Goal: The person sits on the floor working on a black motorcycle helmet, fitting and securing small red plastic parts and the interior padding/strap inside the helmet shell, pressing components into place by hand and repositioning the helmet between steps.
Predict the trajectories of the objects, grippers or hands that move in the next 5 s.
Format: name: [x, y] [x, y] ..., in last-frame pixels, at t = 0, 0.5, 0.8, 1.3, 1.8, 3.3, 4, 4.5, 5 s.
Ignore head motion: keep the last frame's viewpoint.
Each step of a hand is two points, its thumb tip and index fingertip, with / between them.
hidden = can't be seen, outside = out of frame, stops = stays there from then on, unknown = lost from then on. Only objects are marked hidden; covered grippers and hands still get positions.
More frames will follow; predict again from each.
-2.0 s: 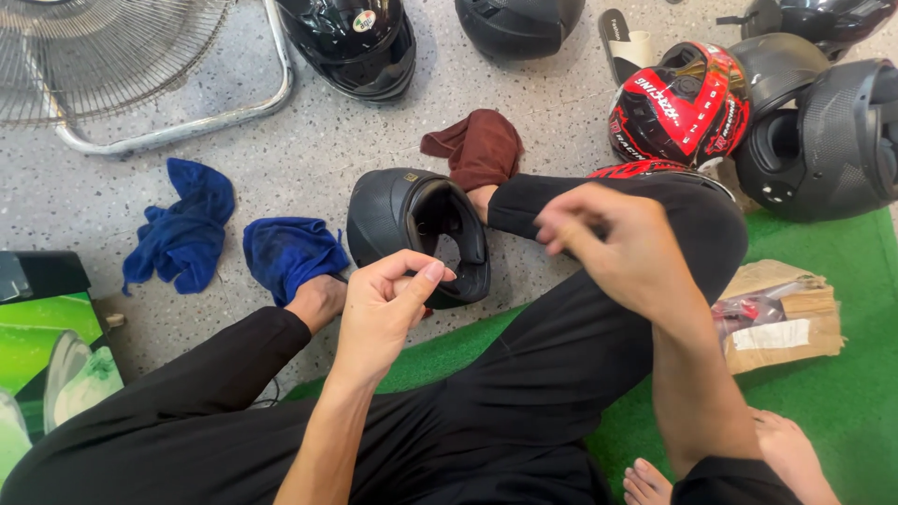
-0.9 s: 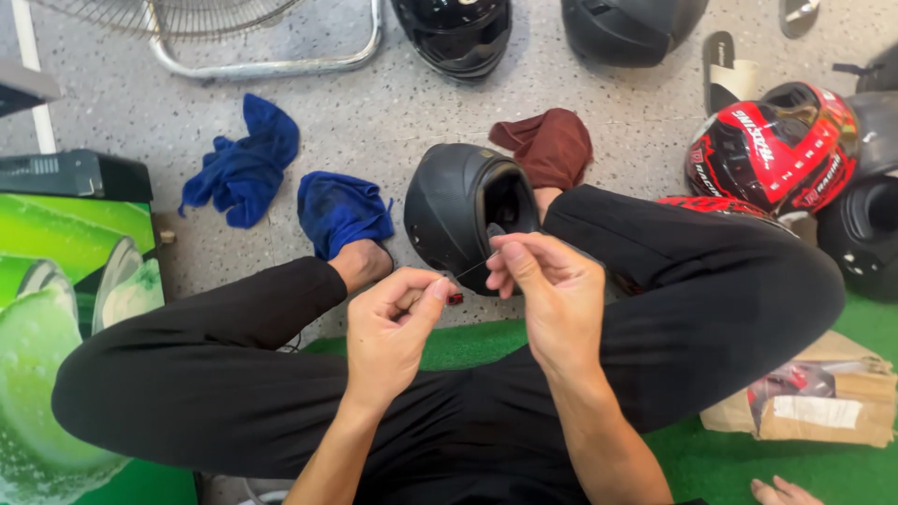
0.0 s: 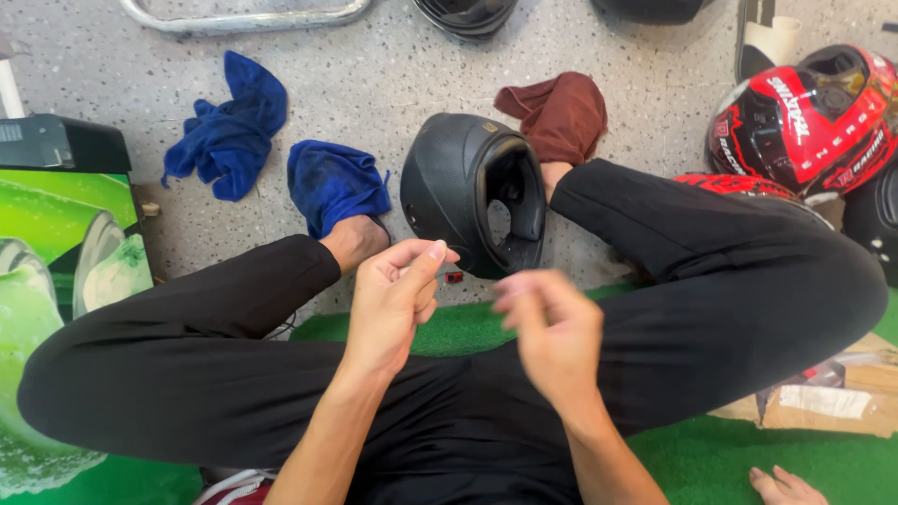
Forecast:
sewing needle with black thread: [452, 250] [484, 265] [486, 269] [490, 273] [501, 247] [491, 233] [493, 254] [494, 263] [510, 261]
left hand: [436, 248]/[452, 261] [475, 261]/[487, 273] [474, 266]/[486, 276] [474, 269]/[484, 277] [479, 277]/[494, 260] [479, 242]/[494, 247] [485, 263]/[488, 262] [488, 269]/[491, 271] [506, 290]/[501, 274]
right hand: [524, 280]/[513, 277] [487, 299]/[473, 278] [498, 280]/[501, 263] [525, 264]/[518, 255] [532, 256]/[538, 232] [504, 233]/[513, 204] [507, 255]/[496, 241] [539, 242]/[525, 255] [517, 250]/[515, 247]

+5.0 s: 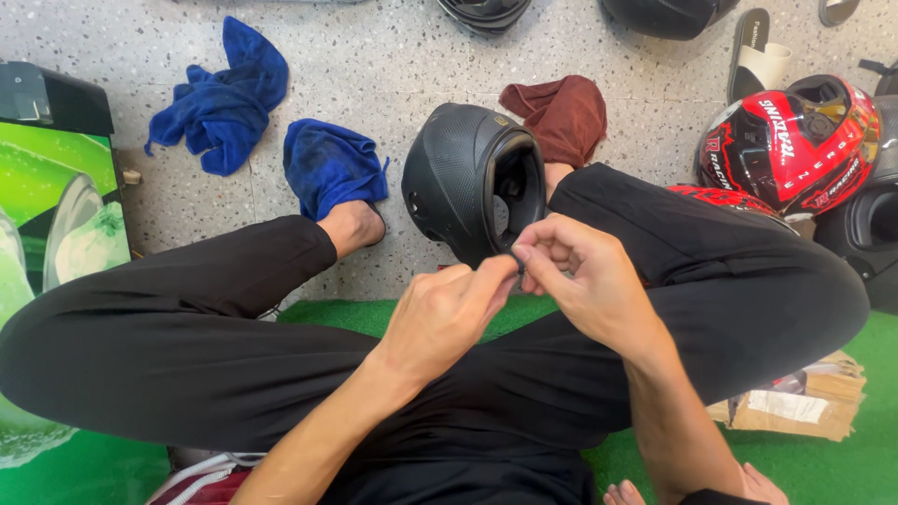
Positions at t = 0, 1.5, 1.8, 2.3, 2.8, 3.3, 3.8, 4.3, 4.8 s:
sewing needle with black thread: [518, 261] [510, 253] [496, 245] [490, 243] [498, 245] [483, 250] [482, 256] [503, 255] [478, 262]
left hand: [512, 290]/[510, 274] [502, 259]/[509, 265] [487, 248]/[499, 250] [482, 247]/[493, 246] [484, 250]/[494, 247] [467, 251]/[469, 256] [473, 261]/[475, 262] [469, 268]/[468, 270] [470, 260]/[477, 261]
right hand: [524, 251]/[522, 248] [526, 272]/[530, 248] [510, 268]/[523, 235] [504, 255]/[524, 217] [507, 250]/[526, 216] [506, 251]/[519, 220] [490, 264]/[502, 237] [532, 245]/[545, 236] [485, 285]/[469, 274]

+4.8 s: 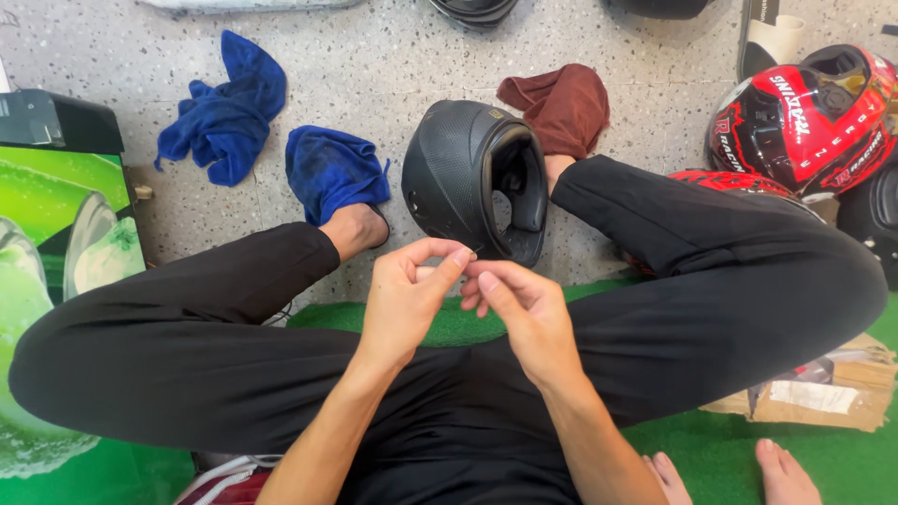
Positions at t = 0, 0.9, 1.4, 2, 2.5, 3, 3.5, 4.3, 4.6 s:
matte black motorcycle helmet: [474, 180] [474, 180] [474, 180] [474, 180] [474, 180] [462, 184] [423, 180] [416, 197] [411, 192]
sewing needle with black thread: [473, 258] [498, 260] hidden hidden hidden [577, 201] hidden hidden hidden
left hand: [463, 257]/[472, 257] [461, 280]/[471, 288] [431, 239]/[444, 245] [319, 198]/[326, 207] [364, 211]/[371, 214] [472, 202]/[475, 196] [380, 188]/[382, 149] [389, 189]/[396, 168] [373, 177]/[375, 170]
right hand: [480, 281]/[464, 270] [525, 232]/[516, 239] [432, 338]/[425, 318] [583, 264]/[564, 275] [645, 264]/[628, 250] [598, 197]/[601, 172] [442, 205]/[430, 194] [406, 211]/[410, 225] [400, 199]/[402, 209]

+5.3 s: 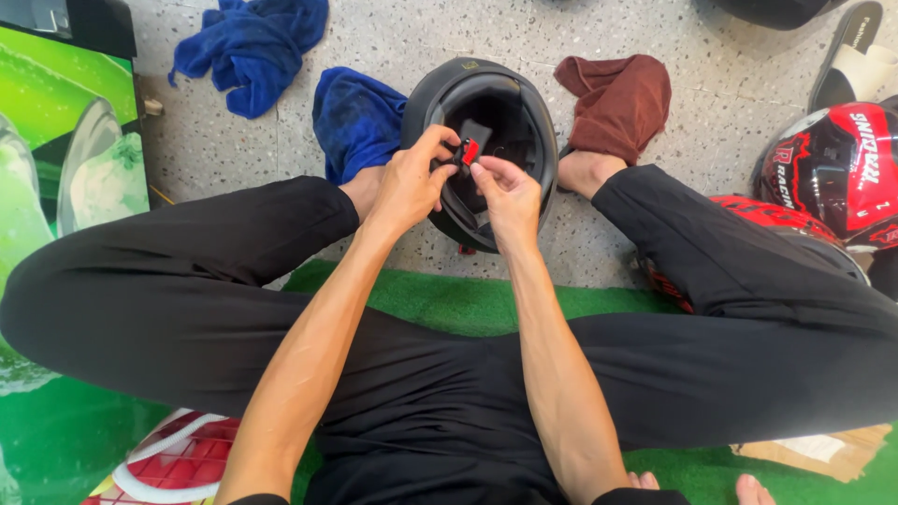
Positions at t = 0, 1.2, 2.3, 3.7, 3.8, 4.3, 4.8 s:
matte black motorcycle helmet: [480, 154] [484, 154] [483, 150] [481, 141] stops
left hand: [453, 170]/[455, 145] [467, 178]/[461, 161] [466, 168]/[460, 156] [467, 157]/[454, 151] stops

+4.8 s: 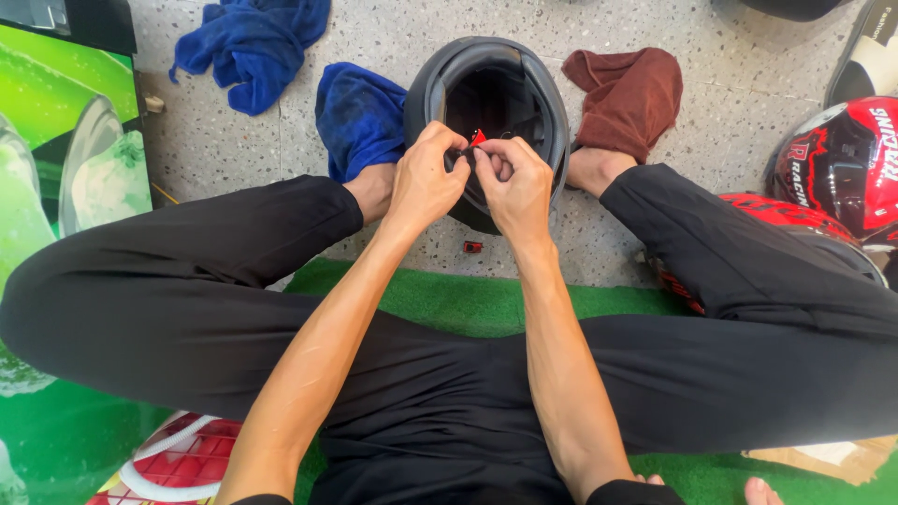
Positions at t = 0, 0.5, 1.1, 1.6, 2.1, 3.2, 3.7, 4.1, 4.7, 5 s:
sewing needle with black thread: hidden hidden hidden hidden hidden hidden [506, 156] [501, 166] [484, 152] [475, 151]
right hand: [477, 153]/[484, 147] [480, 150]/[487, 146] [483, 150]/[486, 148] [474, 163]/[483, 153] [480, 157]/[489, 149] [482, 164]/[478, 151] [516, 154]/[522, 132] [511, 154]/[520, 134] [501, 153]/[502, 148] [492, 153]/[493, 148]

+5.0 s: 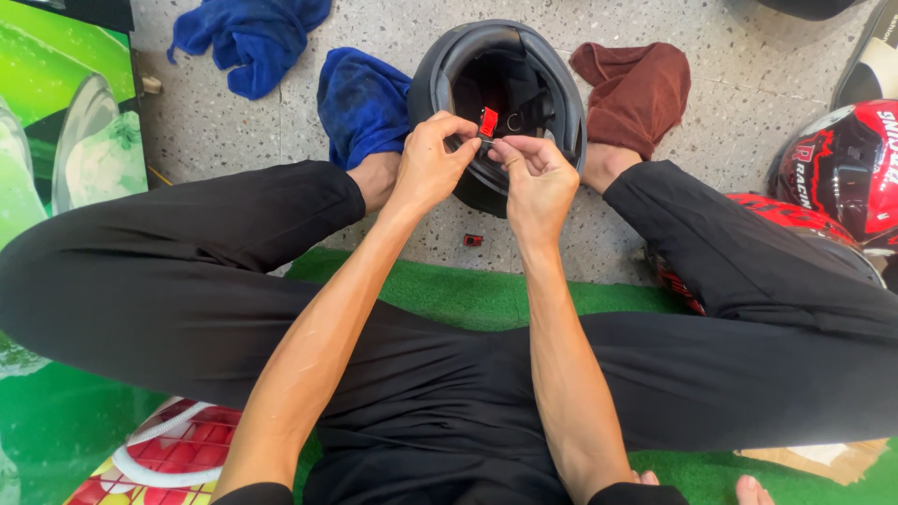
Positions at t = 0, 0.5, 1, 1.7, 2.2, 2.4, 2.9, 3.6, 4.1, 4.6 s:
matte black motorcycle helmet: [495, 118] [494, 118] [483, 124] [476, 117] [479, 125] [480, 126] [493, 130] [511, 140] [515, 135] [528, 131]
sewing needle with black thread: [487, 140] [484, 140] [474, 150] hidden hidden hidden [492, 161] hidden hidden hidden
chin strap with red buckle: [488, 122] [489, 122] [485, 134] [491, 136] [491, 143] [489, 140] [491, 143] [497, 144] [499, 147] [497, 159]
left hand: [476, 141]/[474, 130] [475, 141]/[473, 125] [470, 150]/[471, 127] [476, 154]/[477, 132] [477, 165]/[475, 118] [475, 165]/[474, 119] [477, 166]/[481, 125] [478, 161]/[485, 126] [473, 162]/[487, 139] [500, 172]/[483, 165]
right hand: [504, 144]/[505, 138] [494, 143]/[500, 142] [480, 151]/[489, 152] [480, 154]/[489, 155] [490, 157]/[496, 160] [489, 161]/[492, 155] [503, 164]/[501, 167] [496, 159]/[503, 137] [488, 163]/[502, 138] [498, 164]/[515, 155]

